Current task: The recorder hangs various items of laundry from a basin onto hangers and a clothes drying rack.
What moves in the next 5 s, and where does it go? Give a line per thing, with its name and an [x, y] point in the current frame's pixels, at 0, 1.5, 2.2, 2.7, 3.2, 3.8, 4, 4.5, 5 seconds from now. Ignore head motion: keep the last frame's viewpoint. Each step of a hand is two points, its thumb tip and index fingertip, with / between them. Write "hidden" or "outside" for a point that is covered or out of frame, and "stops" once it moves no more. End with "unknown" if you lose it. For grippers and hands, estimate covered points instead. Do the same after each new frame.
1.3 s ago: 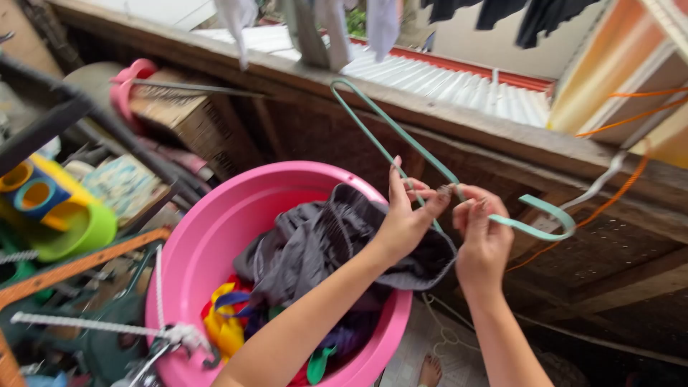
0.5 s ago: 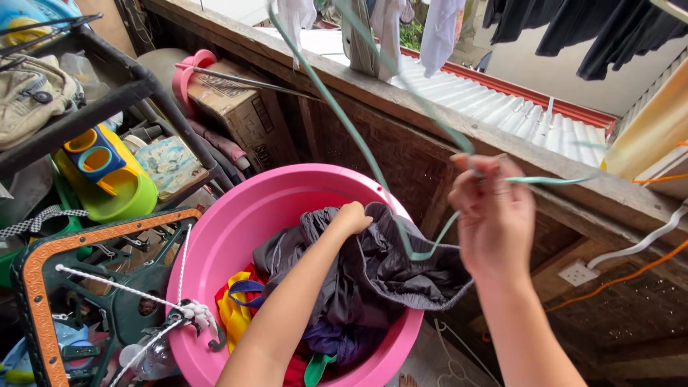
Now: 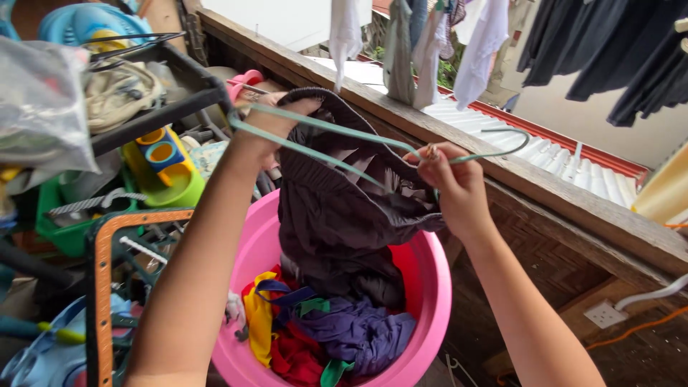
mint green wire hanger: [376, 145] [388, 49] [413, 79] [379, 88] [350, 100] [461, 23] [464, 23] [486, 40] [501, 92]
dark gray pants: [344, 199] [368, 167] [364, 216] [333, 196] [344, 201] [373, 157] [411, 127] [427, 123] [342, 186]
left hand: [313, 102]/[317, 104] [261, 37]/[256, 57] [354, 148]/[320, 143] [271, 108]/[256, 108] [254, 92]/[263, 80] [262, 182]/[214, 149] [343, 261]/[303, 197] [353, 216]/[356, 210] [310, 189]/[336, 178]
right hand: [433, 154]/[419, 156] [424, 48]/[425, 73] [385, 107]/[392, 119] [406, 123]/[405, 73] [438, 132]/[433, 120] [477, 114]/[484, 115] [557, 71]/[542, 78] [573, 100]/[544, 99] [408, 211]/[392, 207]

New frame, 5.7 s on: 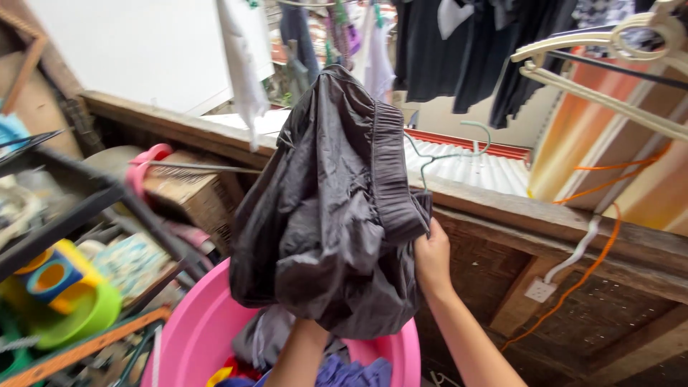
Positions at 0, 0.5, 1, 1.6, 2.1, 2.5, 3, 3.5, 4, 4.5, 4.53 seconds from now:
mint green wire hanger: [425, 163] [541, 10] outside outside outside outside outside outside outside outside outside
dark gray pants: [333, 210] [415, 155] [436, 119] [482, 145] [534, 114] [555, 96] [612, 7] outside outside outside outside
left hand: [297, 281]/[319, 274] [401, 244]/[405, 244] [442, 167]/[436, 168] [433, 162]/[434, 157] [492, 107]/[502, 61] [560, 56]/[567, 12] [577, 36]/[568, 9] [578, 31]/[580, 31] [583, 25]/[588, 15] [597, 29]/[607, 9] [593, 34]/[602, 16]
right hand: [415, 221]/[411, 212] [495, 92]/[493, 73] [491, 56]/[496, 36] [508, 64]/[525, 52] [580, 44]/[585, 38] [575, 24]/[577, 24] outside outside outside outside outside

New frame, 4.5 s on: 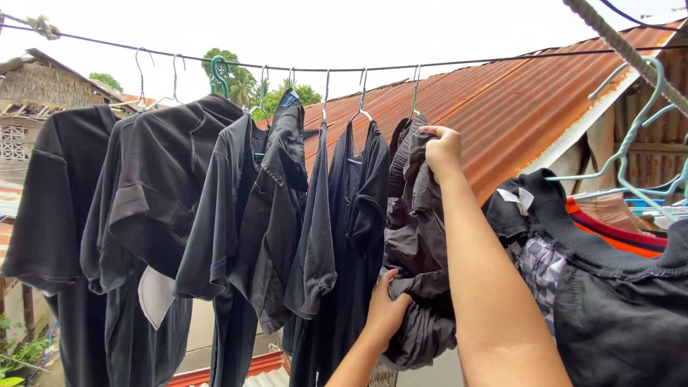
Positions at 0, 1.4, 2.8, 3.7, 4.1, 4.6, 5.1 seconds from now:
dark gray pants: [416, 242] outside stops
left hand: [406, 297]/[396, 270] [371, 276]/[373, 265] outside outside outside outside outside
right hand: [434, 147]/[420, 130] [383, 144]/[410, 128] outside outside outside outside outside

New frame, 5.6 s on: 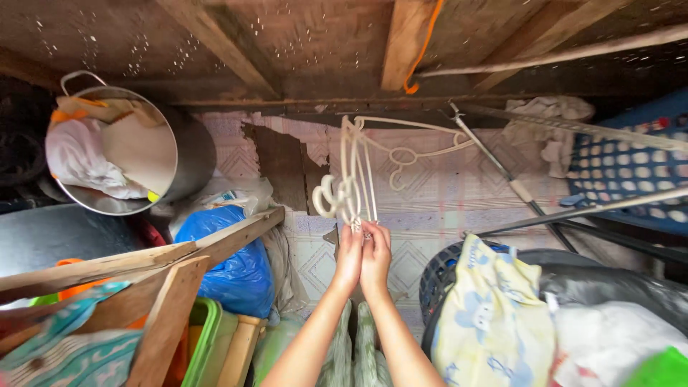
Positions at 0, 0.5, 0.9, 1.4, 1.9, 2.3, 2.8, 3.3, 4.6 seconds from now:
cream plastic hanger: [349, 183] [319, 260] [332, 165] [353, 140] [359, 111] [285, 110] hidden hidden hidden
cream plastic hanger: [362, 185] [331, 252] [338, 176] [356, 155] [356, 134] [320, 133] hidden hidden hidden
cream plastic hanger: [409, 142] [409, 142] [409, 142] [395, 141] [412, 134] [351, 247] hidden hidden hidden
left hand: [361, 230]/[361, 223] [337, 241]/[340, 242] [345, 201]/[350, 202] [352, 191]/[356, 194] [348, 173]/[353, 174] [309, 173]/[316, 175] outside unknown
right hand: [368, 236]/[364, 224] [381, 257]/[380, 248] [393, 215]/[406, 205] [391, 211]/[391, 196] [400, 202]/[396, 195] [389, 177]/[384, 169] unknown

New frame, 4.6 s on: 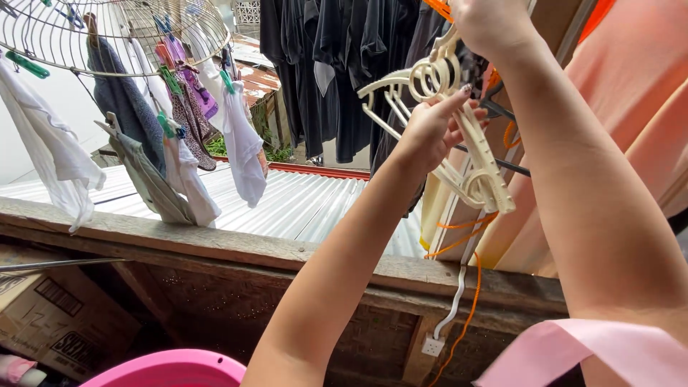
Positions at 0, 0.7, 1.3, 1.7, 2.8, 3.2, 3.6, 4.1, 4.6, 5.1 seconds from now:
cream plastic hanger: [425, 102] [415, 95] [348, 173] [221, 294] [156, 378] [174, 347] [175, 371] outside [204, 323] [155, 369]
cream plastic hanger: [439, 97] [458, 169] [441, 141] stops
cream plastic hanger: [449, 95] [468, 174] [434, 144] stops
left hand: [462, 94]/[462, 104] [426, 107]/[425, 125] [372, 218]/[373, 216] [273, 334]/[262, 324] outside outside outside outside outside outside
right hand: outside/[463, 10] [444, 93]/[456, 62] [336, 204]/[368, 139] [238, 270]/[228, 247] outside/[158, 385] [178, 377]/[165, 353] outside/[167, 379] outside [217, 370]/[199, 344] [191, 379]/outside

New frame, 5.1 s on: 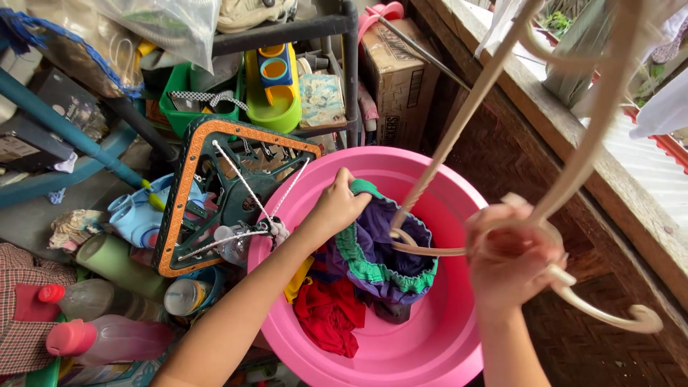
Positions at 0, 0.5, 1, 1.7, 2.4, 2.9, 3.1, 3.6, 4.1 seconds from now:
cream plastic hanger: [505, 204] [404, 226] [394, 208] [430, 181] [394, 195] [383, 170] [417, 179] outside outside
purple shorts with green waistband: [382, 247] [361, 214] [368, 226] [423, 248] [404, 248] [395, 248] [428, 279] outside outside
left hand: [366, 194]/[351, 185] [314, 161]/[312, 142] [262, 147]/[262, 121] [365, 194]/[364, 160] [326, 197]/[325, 184] [313, 177]/[304, 155] [342, 175]/[334, 153] [524, 158]/[520, 118] outside
right hand: [527, 236]/[483, 207] [430, 225]/[421, 227] [419, 216]/[417, 219] [440, 180]/[431, 171] [504, 167]/[498, 166] [481, 257]/[475, 235] [528, 287]/[520, 272] outside outside

